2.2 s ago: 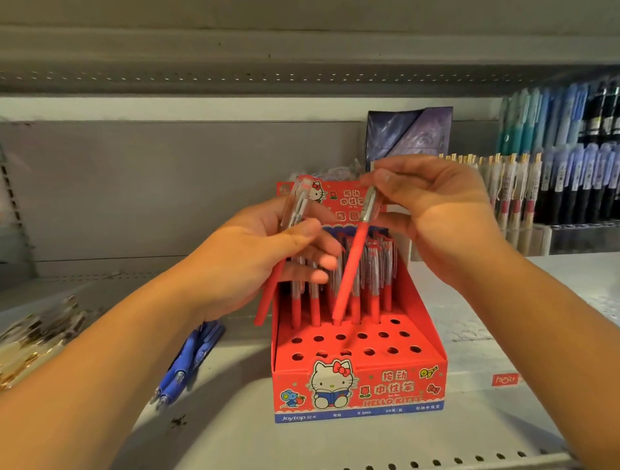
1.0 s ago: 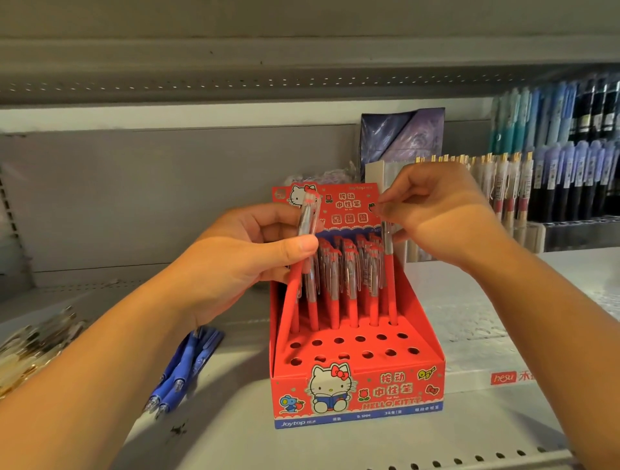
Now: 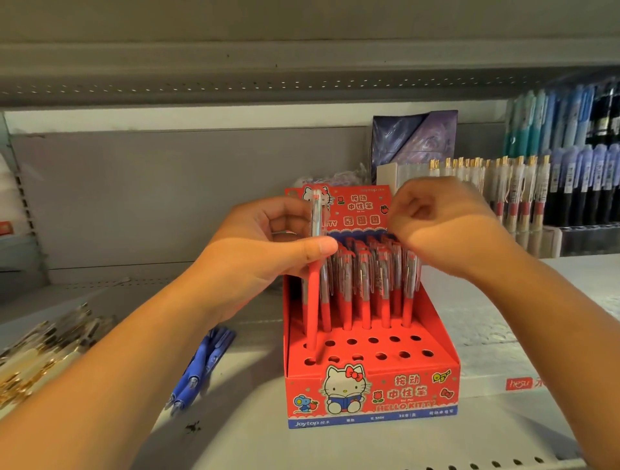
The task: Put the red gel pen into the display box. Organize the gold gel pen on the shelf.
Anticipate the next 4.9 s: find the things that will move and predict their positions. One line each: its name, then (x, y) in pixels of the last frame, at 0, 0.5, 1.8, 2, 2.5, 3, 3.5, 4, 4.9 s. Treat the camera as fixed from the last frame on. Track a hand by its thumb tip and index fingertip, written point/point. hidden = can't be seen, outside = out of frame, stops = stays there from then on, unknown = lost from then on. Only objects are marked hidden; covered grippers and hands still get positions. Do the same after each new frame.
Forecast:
red gel pen: (314, 269) (325, 281) (303, 303) (306, 302) (306, 302) (306, 302) hidden hidden hidden
bunch of gold gel pens: (46, 349) (46, 349) (46, 349) (46, 349) (46, 349) (46, 349) (46, 349) (46, 349) (14, 376)
left hand: (330, 250)/(327, 219) (342, 257)/(333, 217) (285, 294)/(308, 262) (286, 293)/(308, 267) (290, 292)/(305, 267) (281, 288)/(300, 263) (71, 327)/(97, 299) outside (22, 344)/outside
right hand: (394, 217)/(385, 220) (337, 227)/(342, 204) (310, 284)/(292, 266) (358, 234)/(344, 224) (396, 257)/(386, 256) (394, 249)/(374, 223) (166, 304)/(167, 274) (21, 338)/(65, 316) (69, 341)/(74, 339)

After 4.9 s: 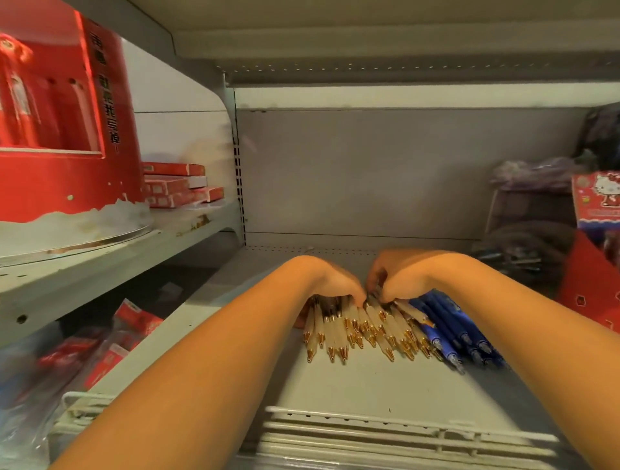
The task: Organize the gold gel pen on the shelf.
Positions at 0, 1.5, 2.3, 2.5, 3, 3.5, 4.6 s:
bunch of gold gel pens: (331, 322) (312, 321) (306, 315) (298, 313) (307, 291) (372, 238) outside
gold gel pen: (407, 308) (408, 303) (415, 301) (415, 299) (411, 292) (448, 254) hidden
left hand: (363, 297)/(349, 300) (330, 318)/(320, 326) (328, 311)/(320, 308) (329, 313)/(317, 309) (328, 288)/(327, 286) (401, 244)/(395, 242) outside
right hand: (377, 299)/(367, 297) (359, 286)/(366, 291) (375, 283)/(383, 290) (381, 286)/(386, 287) (385, 274)/(369, 268) (439, 224)/(434, 215) unknown

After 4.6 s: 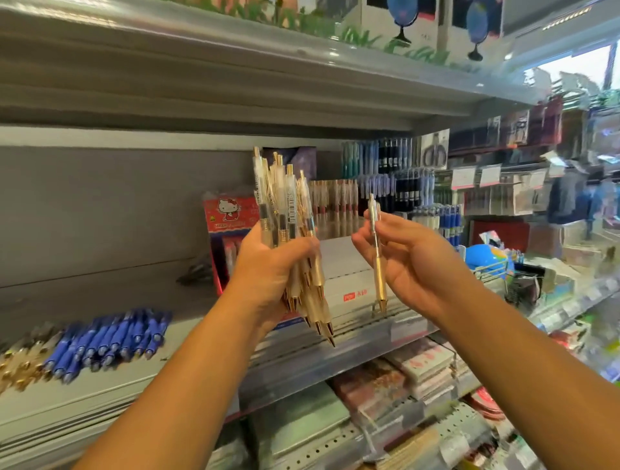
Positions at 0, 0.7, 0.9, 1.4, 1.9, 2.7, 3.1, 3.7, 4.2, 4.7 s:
bunch of gold gel pens: (289, 242) (295, 205) (290, 210) (300, 233) (299, 241) (304, 245) (299, 248) (299, 245) (302, 248) (308, 249)
gold gel pen: (377, 254) (335, 218) (320, 224) (325, 230) (316, 249) (317, 255) stops
gold gel pen: hidden hidden hidden hidden hidden (316, 238) (329, 228) (322, 238) (318, 253) (330, 252)
left hand: (321, 246)/(310, 224) (315, 208)/(305, 202) (308, 213)/(295, 207) (316, 235)/(310, 229) (320, 237)/(306, 227) (320, 237)/(313, 225) (312, 238)/(305, 233) (314, 236)/(306, 229) (316, 238)/(309, 230) (323, 238)/(321, 230)
right hand: (372, 228)/(359, 215) (333, 205)/(329, 193) (317, 221)/(316, 196) (315, 227)/(317, 208) (307, 240)/(305, 230) (306, 224)/(303, 219) (325, 215)/(330, 203) (317, 226)/(320, 212) (323, 237)/(316, 232) (314, 225)/(311, 224)

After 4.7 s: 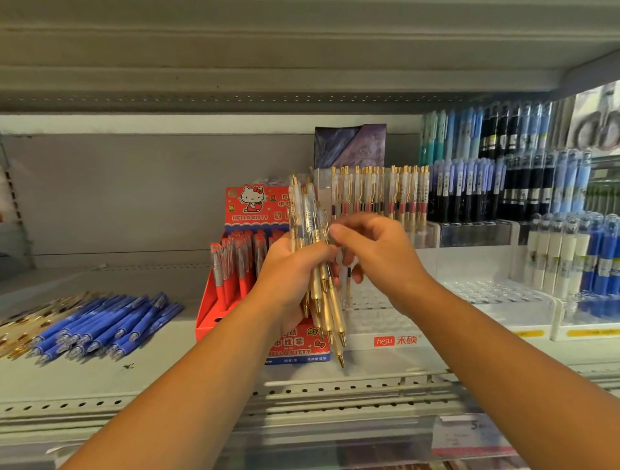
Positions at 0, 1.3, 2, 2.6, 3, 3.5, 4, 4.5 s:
gold gel pen: (330, 247) (351, 261) (372, 245) (360, 265) (361, 272) stops
gold gel pen: hidden hidden hidden hidden (328, 253) (334, 250) (377, 221) (380, 244)
left hand: (340, 249)/(340, 236) (333, 249)/(330, 241) (331, 245)/(320, 232) (335, 250)/(327, 235) (338, 248)/(341, 233) (333, 246)/(338, 233) (327, 246)/(320, 235) (329, 245)/(321, 232)
right hand: (331, 228)/(329, 227) (362, 216)/(359, 210) (378, 212)/(380, 202) (360, 229)/(358, 233) (325, 225)/(322, 228) (334, 232)/(328, 231) (387, 201)/(394, 179) (385, 230)/(384, 205)

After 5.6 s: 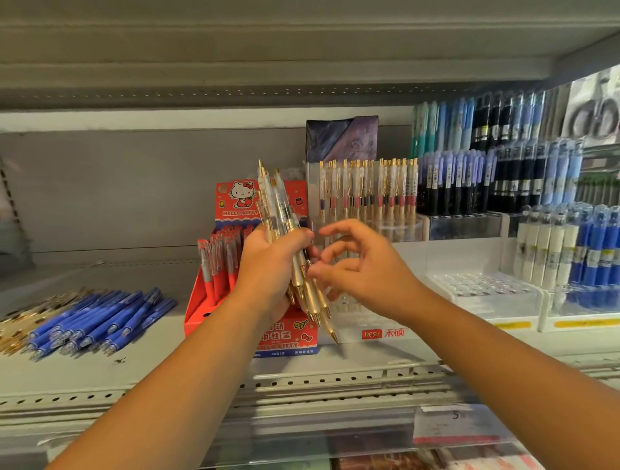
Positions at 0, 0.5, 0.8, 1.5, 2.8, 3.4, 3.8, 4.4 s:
bunch of gold gel pens: (290, 249) (300, 242) (296, 241) (302, 250) (301, 252) (297, 251) (288, 249) (304, 251)
gold gel pen: (312, 271) (345, 253) (392, 222) (384, 249) hidden hidden (395, 266) (395, 266)
gold gel pen: hidden hidden hidden hidden (382, 316) (387, 301) (415, 264) (420, 229)
left hand: (312, 232)/(305, 223) (322, 237)/(314, 219) (321, 230)/(305, 224) (325, 244)/(315, 224) (334, 250)/(316, 236) (330, 245)/(312, 230) (312, 242)/(298, 221) (328, 247)/(319, 229)
right hand: (312, 271)/(317, 234) (338, 280)/(345, 207) (370, 245)/(395, 173) (375, 252)/(375, 214) (344, 306)/(328, 272) (354, 300)/(336, 271) (384, 273)/(376, 257) (389, 243)/(392, 177)

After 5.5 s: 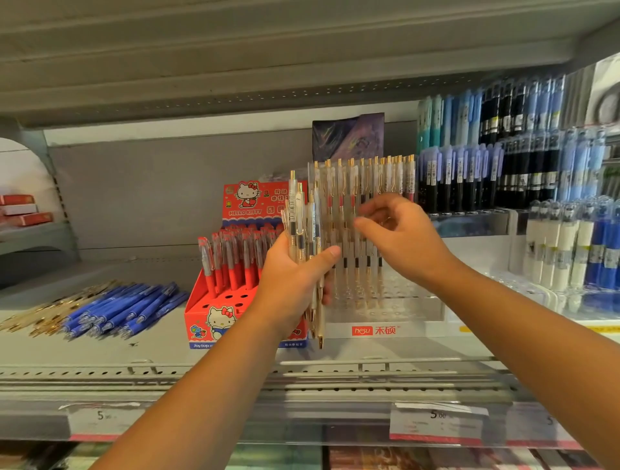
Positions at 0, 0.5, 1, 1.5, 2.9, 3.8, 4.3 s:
gold gel pen: hidden (335, 237) (381, 220) (400, 232) hidden (395, 262) (395, 262)
gold gel pen: hidden hidden hidden hidden (324, 261) (348, 264) (418, 232)
left hand: (338, 248)/(327, 234) (344, 247)/(335, 243) (323, 240)/(318, 238) (324, 236)/(323, 234) (335, 248)/(335, 242) (340, 249)/(334, 241) (336, 252)/(331, 245)
right hand: (354, 216)/(358, 210) (333, 215)/(332, 215) (375, 193)/(393, 169) (389, 212)/(412, 196) (328, 243)/(321, 224) (371, 224)/(363, 211) (429, 195)/(437, 179)

